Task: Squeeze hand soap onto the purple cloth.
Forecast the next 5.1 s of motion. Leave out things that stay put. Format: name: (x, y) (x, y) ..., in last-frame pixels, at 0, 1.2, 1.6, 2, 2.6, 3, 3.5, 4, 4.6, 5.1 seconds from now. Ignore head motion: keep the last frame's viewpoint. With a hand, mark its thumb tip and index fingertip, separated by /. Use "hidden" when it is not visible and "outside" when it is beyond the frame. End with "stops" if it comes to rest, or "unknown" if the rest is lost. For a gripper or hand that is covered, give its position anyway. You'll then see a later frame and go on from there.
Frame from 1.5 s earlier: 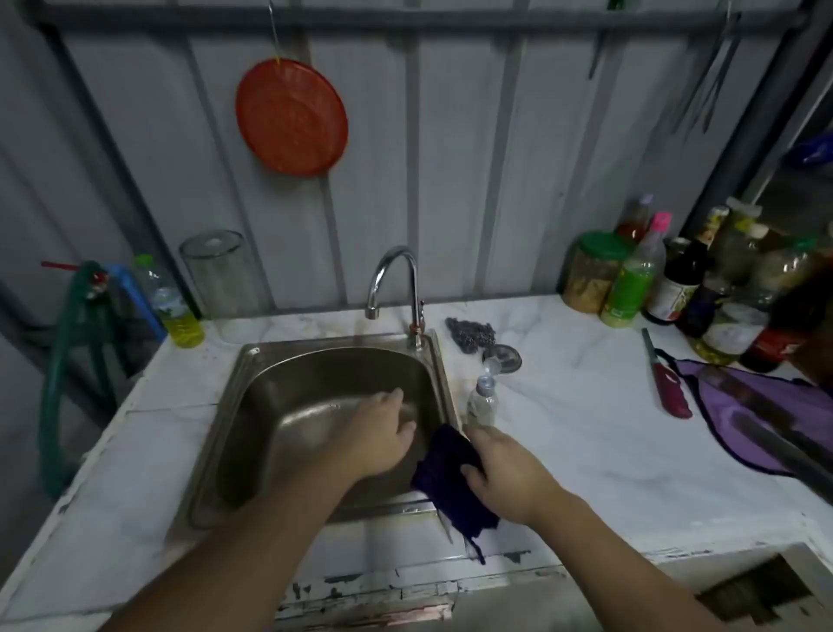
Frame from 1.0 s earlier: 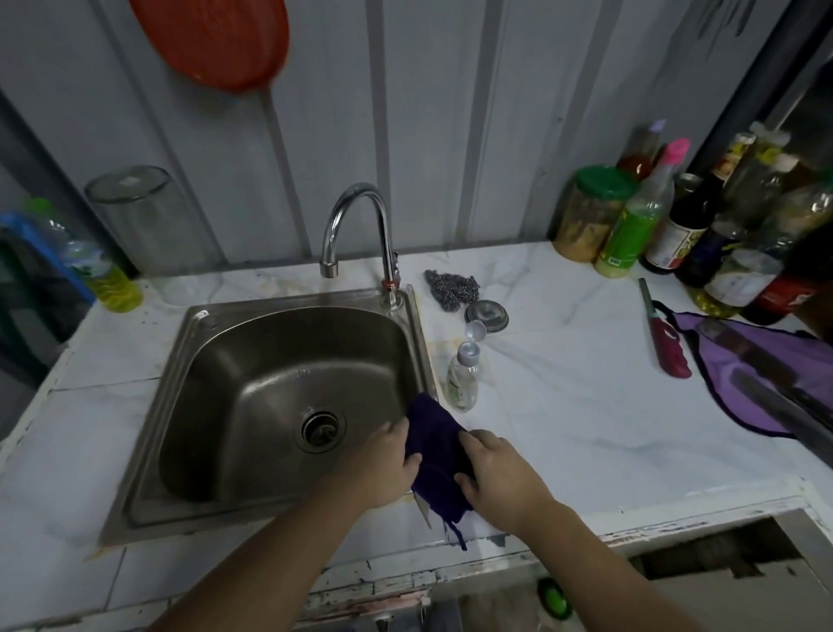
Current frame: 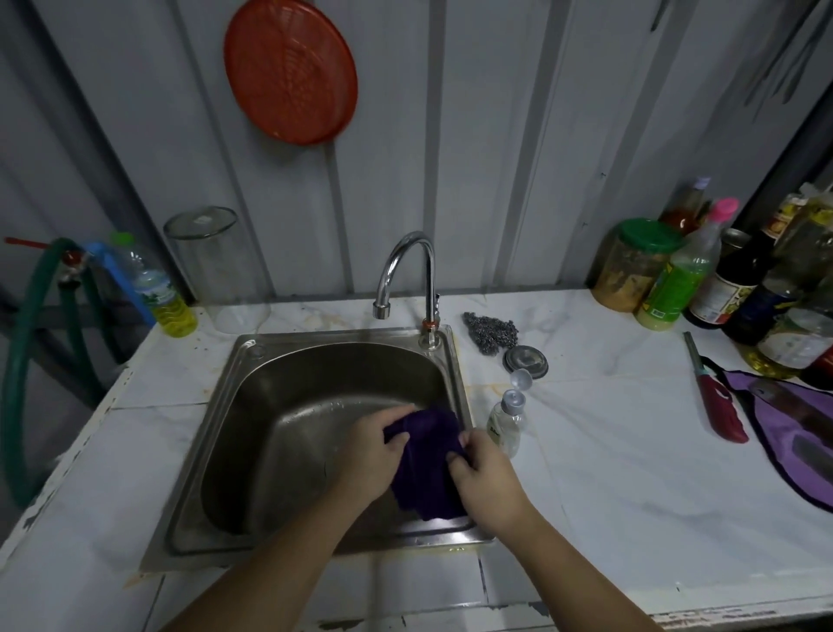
dark purple cloth: (427, 461) (387, 399) (389, 401) (389, 406) (385, 407) stops
small clear flip-cap soap bottle: (506, 422) (452, 357) (429, 343) (417, 347) (413, 345) (412, 342) (411, 345) (412, 343) (482, 398) (505, 433)
left hand: (403, 435)/(415, 404) (360, 387)/(366, 359) (360, 387)/(366, 361) (360, 389)/(366, 362) (358, 389)/(362, 362) (357, 389)/(362, 361) (358, 390)/(363, 363) (358, 390)/(361, 363) (352, 392)/(358, 364) (354, 396)/(358, 369)
right hand: (453, 455)/(451, 455) (469, 370)/(459, 342) (467, 338)/(436, 320) (441, 327)/(422, 328) (438, 323)/(421, 324) (435, 321)/(418, 323) (435, 323)/(418, 325) (440, 327)/(418, 321) (472, 405)/(490, 393) (495, 431)/(513, 430)

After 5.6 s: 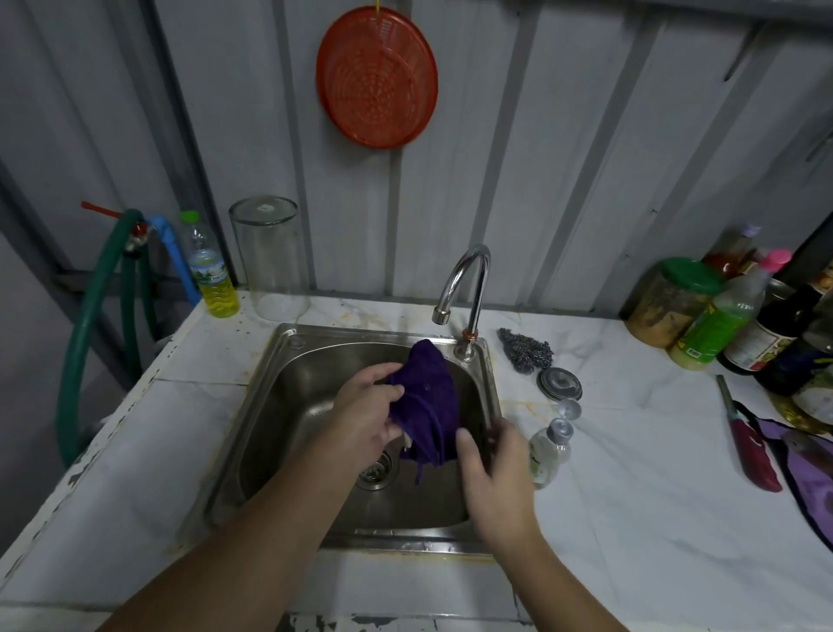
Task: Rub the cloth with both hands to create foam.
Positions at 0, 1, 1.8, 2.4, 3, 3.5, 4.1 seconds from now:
dark purple cloth: (426, 403) (387, 368) (375, 362) (397, 398) (413, 383) (415, 404) (408, 398)
left hand: (401, 393)/(405, 367) (393, 339)/(391, 361) (371, 364)/(378, 380) (392, 360)/(406, 368) (394, 357)/(409, 364) (409, 371)/(423, 376) (403, 364)/(414, 368)
right hand: (459, 431)/(483, 419) (356, 367)/(374, 382) (345, 367)/(365, 402) (397, 341)/(402, 379) (428, 365)/(429, 354) (424, 346)/(421, 371) (421, 344)/(416, 368)

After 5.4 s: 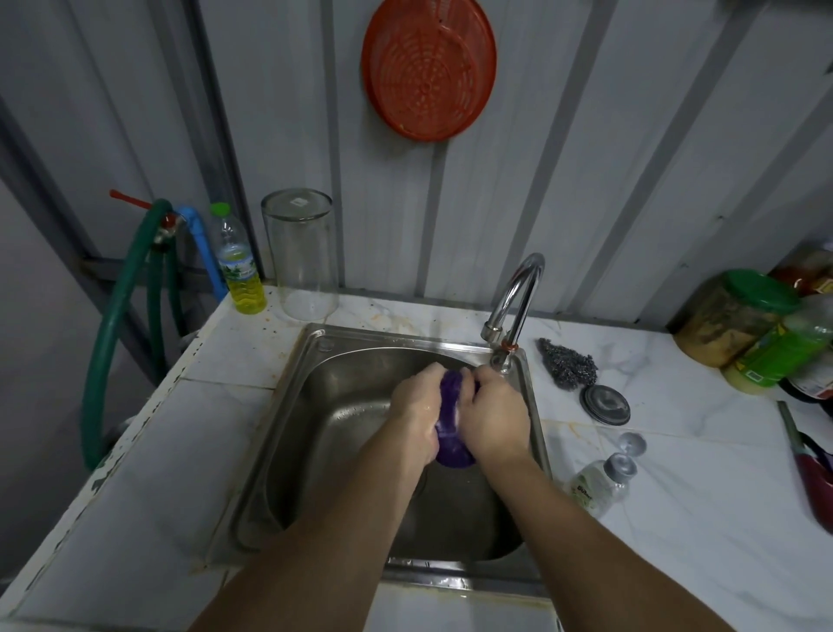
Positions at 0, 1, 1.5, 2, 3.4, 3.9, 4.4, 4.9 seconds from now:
dark purple cloth: (450, 420) (454, 407) (450, 414) (448, 414) (443, 385) (454, 396) (455, 347) (436, 386)
left hand: (451, 376)/(461, 385) (457, 364)/(471, 377) (452, 368)/(465, 382) (453, 364)/(470, 379) (415, 344)/(435, 359) (468, 370)/(472, 382) (445, 421)/(434, 412) (446, 412)/(434, 382)
right hand: (466, 368)/(464, 393) (470, 347)/(466, 369) (461, 352)/(455, 375) (450, 346)/(454, 369) (454, 374)/(464, 354) (460, 343)/(461, 338) (437, 344)/(440, 353) (452, 343)/(450, 354)

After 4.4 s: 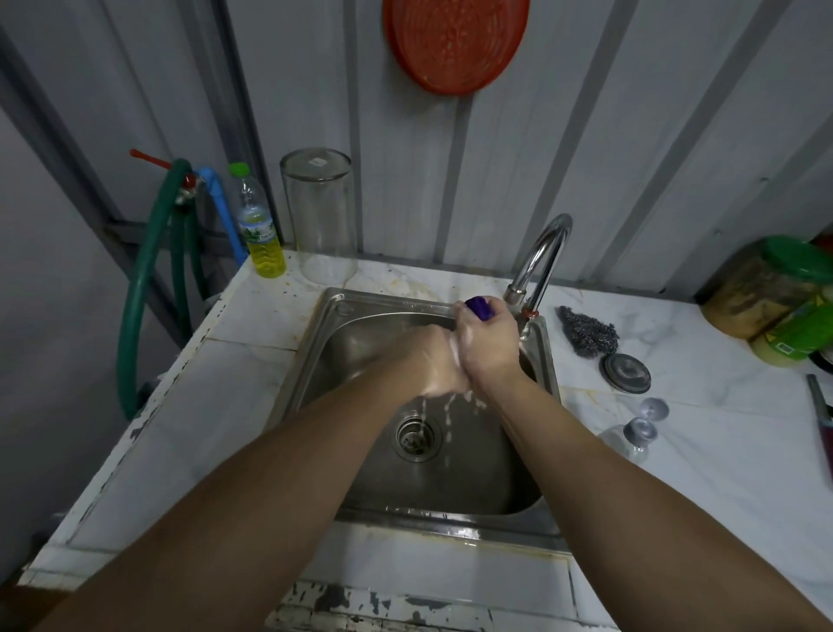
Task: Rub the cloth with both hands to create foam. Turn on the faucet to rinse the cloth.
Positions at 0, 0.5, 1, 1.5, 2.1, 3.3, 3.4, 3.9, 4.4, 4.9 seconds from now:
dark purple cloth: (478, 310) (458, 348) (461, 349) (468, 373) (457, 345) (508, 349) (502, 352) (504, 341) (505, 341) (490, 355)
chrome faucet lever: hidden hidden hidden hidden hidden hidden hidden (541, 285) (549, 298) (556, 293)
left hand: (465, 382)/(454, 374) (466, 373)/(455, 344) (430, 320)/(440, 350) (465, 318)/(495, 339) (447, 304)/(459, 345) (510, 341)/(504, 337) (506, 342)/(494, 337) (505, 328)/(498, 330) (503, 330)/(506, 328) (486, 324)/(491, 335)
right hand: (458, 307)/(462, 315) (475, 305)/(472, 316) (479, 358)/(475, 328) (472, 326)/(479, 319) (432, 339)/(449, 366) (545, 303)/(536, 319) (575, 306)/(565, 310) (564, 298)/(535, 277) (587, 312)/(555, 295) (549, 323)/(534, 317)

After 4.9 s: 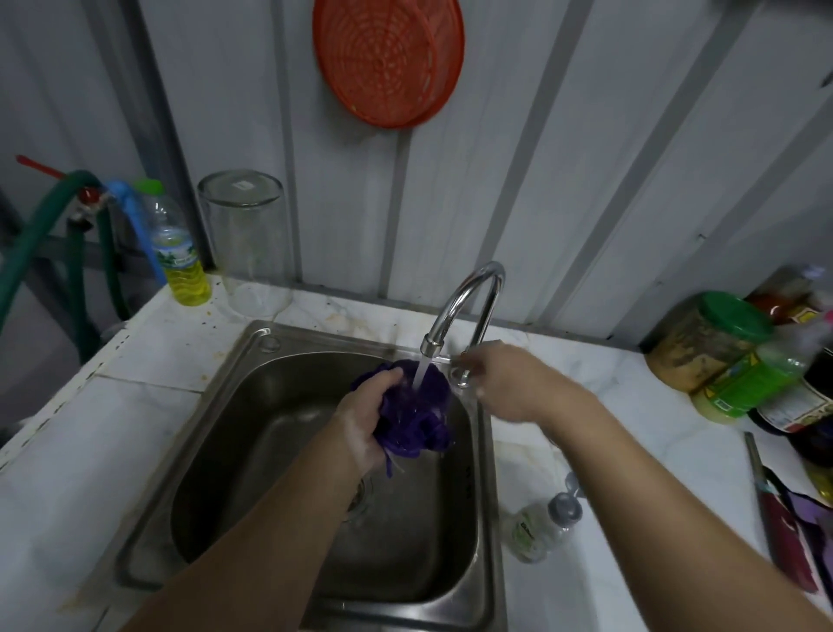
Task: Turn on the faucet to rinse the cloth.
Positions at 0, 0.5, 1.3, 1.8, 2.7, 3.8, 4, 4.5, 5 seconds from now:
dark purple cloth: (411, 412) (407, 412) (430, 386) (428, 381) (402, 401) (416, 399) (421, 396) (412, 402) (412, 386)
left hand: (407, 376)/(416, 387) (385, 364)/(410, 393) (397, 360)/(397, 371) (407, 367)/(419, 380) (386, 354)/(383, 367) (415, 370)/(419, 380) (415, 369)/(416, 374) (402, 352)/(409, 371) (387, 360)/(403, 378)
right hand: (473, 380)/(462, 370) (406, 384)/(418, 387) (409, 366)/(418, 359) (406, 370)/(415, 363) (428, 359)/(426, 368) (389, 397)/(412, 368) (442, 380)/(449, 367) (421, 381)/(413, 376) (433, 366)/(431, 366)

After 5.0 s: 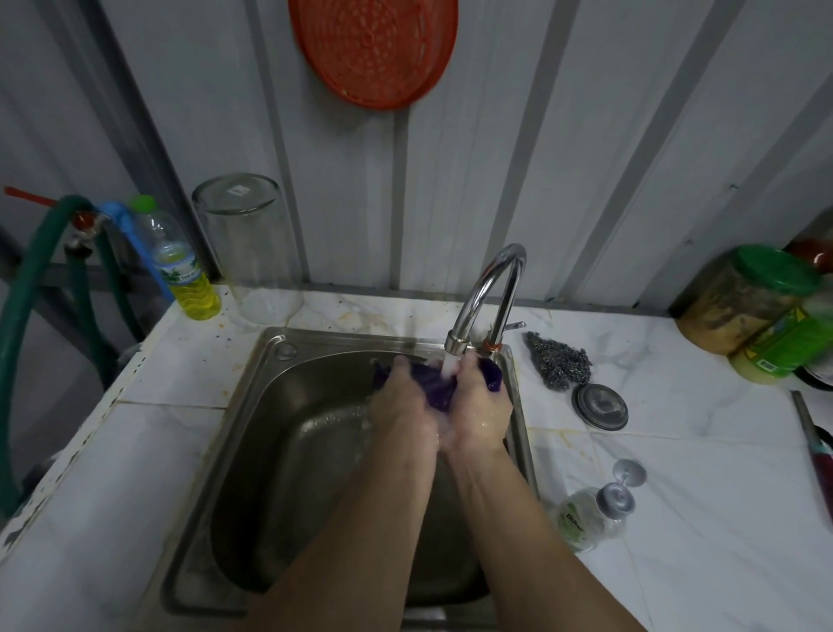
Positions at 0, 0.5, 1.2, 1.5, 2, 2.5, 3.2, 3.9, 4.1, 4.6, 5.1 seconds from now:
dark purple cloth: (437, 383) (439, 407) (452, 399) (443, 413) (441, 427) (429, 412) (434, 403) (443, 412) (443, 421) (438, 414) (439, 427)
left hand: (408, 359)/(426, 375) (417, 366)/(428, 374) (437, 383)/(442, 405) (410, 358)/(435, 387) (437, 397)/(446, 400) (416, 374)/(437, 397) (418, 348)/(426, 362) (412, 350)/(428, 380) (439, 369)/(456, 381) (408, 355)/(426, 381) (446, 371)/(461, 377)
right hand: (457, 360)/(455, 360) (506, 367)/(456, 389) (469, 355)/(467, 353) (420, 408)/(420, 391) (446, 368)/(431, 384) (406, 409)/(404, 406) (438, 393)/(439, 373) (418, 393)/(425, 419) (458, 357)/(449, 388) (423, 411)/(427, 405) (445, 353)/(434, 367)

